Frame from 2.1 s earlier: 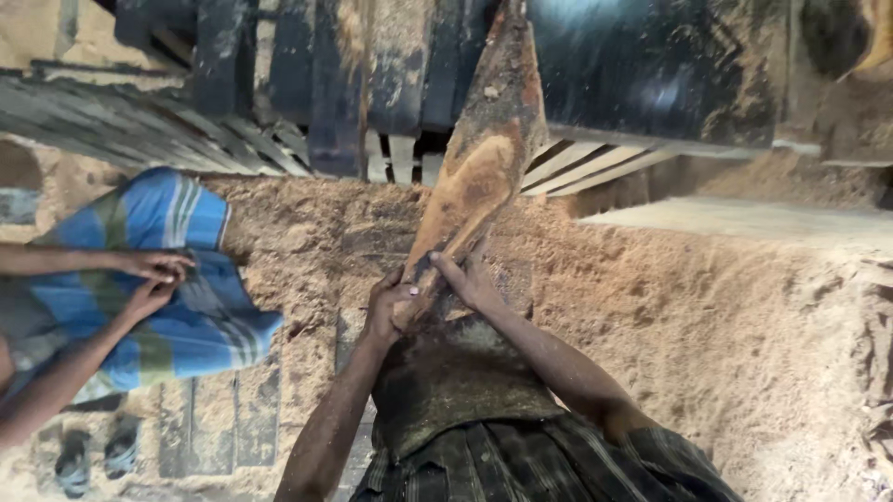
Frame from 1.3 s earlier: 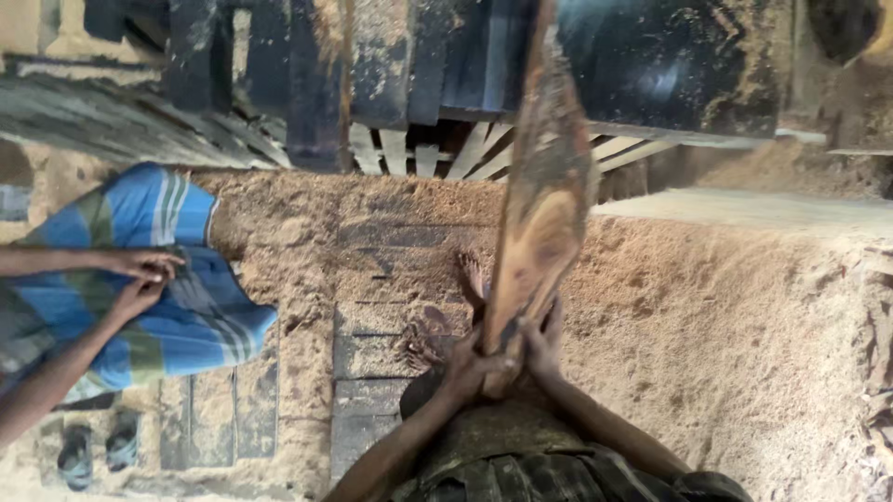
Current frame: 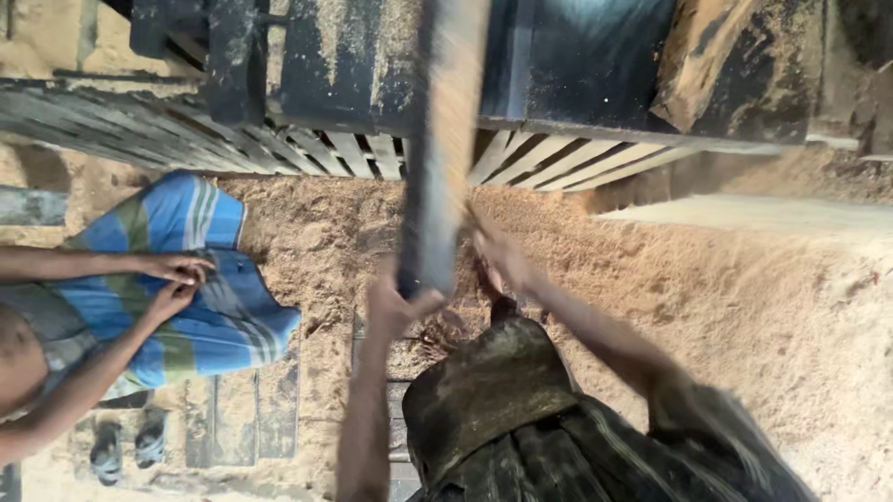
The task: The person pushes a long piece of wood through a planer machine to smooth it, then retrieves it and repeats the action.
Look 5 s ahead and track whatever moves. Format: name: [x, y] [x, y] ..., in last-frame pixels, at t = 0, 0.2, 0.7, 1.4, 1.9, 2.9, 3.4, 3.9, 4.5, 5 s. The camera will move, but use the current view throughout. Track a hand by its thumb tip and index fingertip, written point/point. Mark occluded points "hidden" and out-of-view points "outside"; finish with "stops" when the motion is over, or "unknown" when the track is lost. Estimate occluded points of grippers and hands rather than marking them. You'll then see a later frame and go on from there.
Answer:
irregular tapered wood slab with bark: [705, 49] [705, 49] [705, 49] [624, 61] [521, 123] outside hidden hidden hidden hidden
dark squared wooden beam: [444, 132] [493, 197] [445, 47] [415, 42] stops
narrow crooked reddish wood slab: hidden hidden hidden hidden hidden outside [695, 91] [550, 247] [451, 203] [441, 146]
left hand: [436, 290]/[414, 258] [486, 327]/[460, 305] [480, 225]/[441, 190] [573, 199]/[539, 178] [488, 282]/[468, 252] [480, 117]/[432, 90] [617, 243]/[577, 183] [477, 408]/[497, 400] [452, 409]/[422, 363] [434, 325]/[418, 293]
right hand: [471, 238]/[474, 200] [490, 279]/[501, 259] [436, 117]/[461, 61] [575, 174]/[634, 134] [511, 233]/[540, 199] outside [634, 196]/[662, 177] [558, 267]/[543, 252] [431, 267]/[484, 215] [440, 173]/[457, 147]

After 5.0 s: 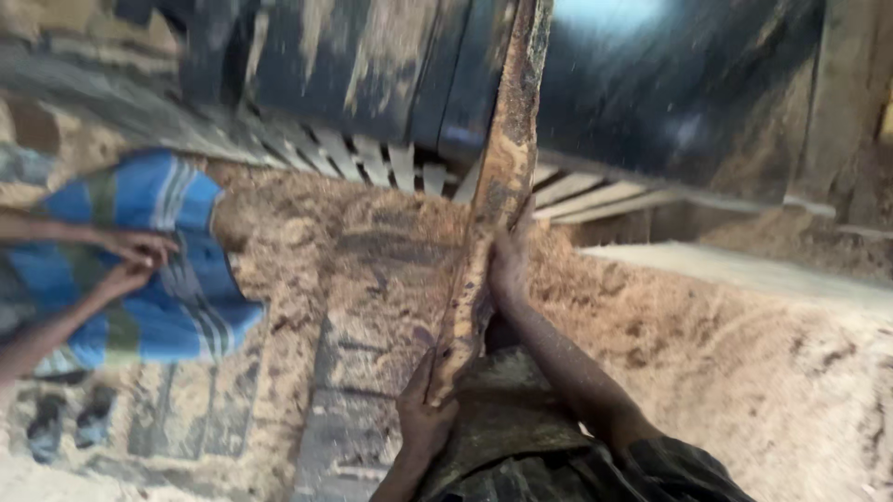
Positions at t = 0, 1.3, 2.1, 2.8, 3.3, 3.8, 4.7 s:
narrow crooked reddish wood slab: [497, 195] outside hidden hidden hidden hidden hidden
long yellow-orange wood strip: hidden [769, 105] [517, 287] [481, 225] [447, 151] [468, 62] outside
left hand: [448, 378]/[438, 342] [526, 121]/[493, 74] [491, 436]/[482, 392] [435, 432]/[437, 378] [403, 343]/[401, 292] [438, 211]/[434, 160] [394, 257]/[372, 224]
right hand: [490, 224]/[512, 199] [713, 165]/[758, 158] [473, 371]/[530, 316] [435, 319]/[495, 258] [429, 326]/[422, 289] [462, 178]/[465, 177] [538, 175]/[556, 162]

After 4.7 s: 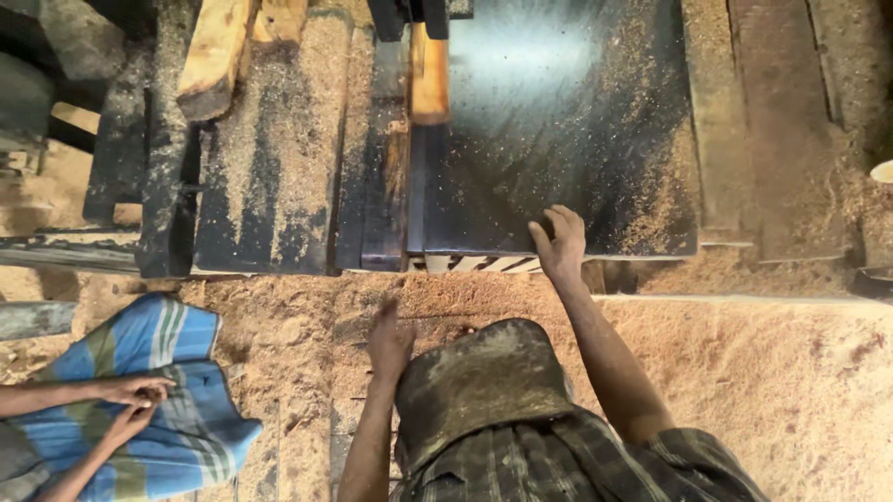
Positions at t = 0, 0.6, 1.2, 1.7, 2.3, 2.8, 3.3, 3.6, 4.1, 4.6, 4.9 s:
dark squared wooden beam: [386, 146] [386, 146] [386, 146] [386, 146] [386, 146] [386, 146] [386, 146] [386, 146] [411, 177] [357, 243] [272, 190]
long yellow-orange wood strip: [430, 70] [471, 138] [513, 206] [425, 291] [422, 239] [421, 224] [415, 147] [421, 87] hidden hidden hidden
left hand: [415, 329]/[389, 302] [395, 381]/[380, 377] [499, 362]/[489, 329] [462, 484]/[444, 444] [450, 400]/[440, 369] [425, 365]/[401, 333] [406, 227]/[411, 225] [413, 234]/[385, 208] [405, 295]/[402, 292] [376, 383]/[369, 370] [265, 271]/[262, 264]
right hand: [530, 226]/[543, 211] [575, 157]/[591, 153] [499, 290]/[528, 248] [414, 416]/[457, 338] [401, 319]/[446, 275] [422, 295]/[436, 258] [427, 220]/[424, 206] [421, 208]/[444, 178] [430, 243]/[440, 221] [374, 297]/[381, 267] [350, 356]/[356, 293]

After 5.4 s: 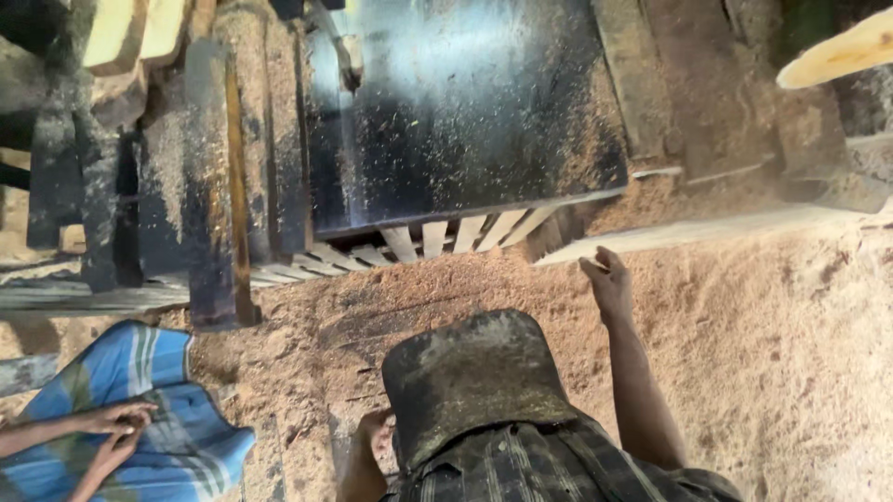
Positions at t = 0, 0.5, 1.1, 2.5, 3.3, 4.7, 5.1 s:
wide brown plank with dark holes: hidden hidden hidden hidden hidden [513, 180] [487, 290]
left hand: [380, 398]/[384, 414] [307, 224]/[290, 213] [304, 212]/[285, 194] [333, 210]/[300, 193] [395, 368]/[373, 364] [458, 269]/[451, 261] [454, 481]/[445, 440]
right hand: [577, 261]/[591, 246] [534, 165]/[561, 143] [535, 160]/[566, 140] [555, 160]/[575, 140] [576, 214]/[587, 201] [543, 266]/[557, 252] [555, 450]/[555, 442]

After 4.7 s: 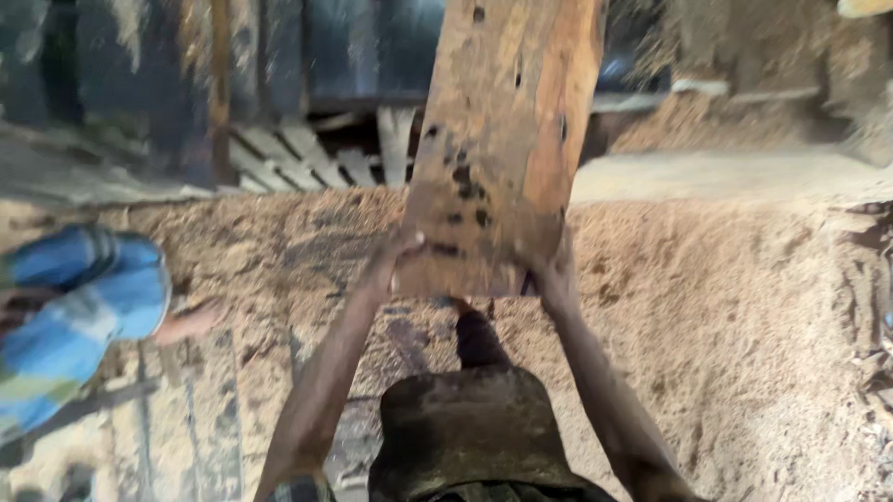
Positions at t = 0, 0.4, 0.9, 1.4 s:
wide brown plank with dark holes: [502, 132] [452, 254] [405, 271] [396, 184]
left hand: [423, 235]/[416, 215] [396, 449]/[391, 401] [364, 478]/[336, 422] [335, 340]/[310, 310]
right hand: [519, 245]/[536, 224] [498, 425]/[499, 414] [449, 434]/[456, 416] [463, 298]/[480, 268]

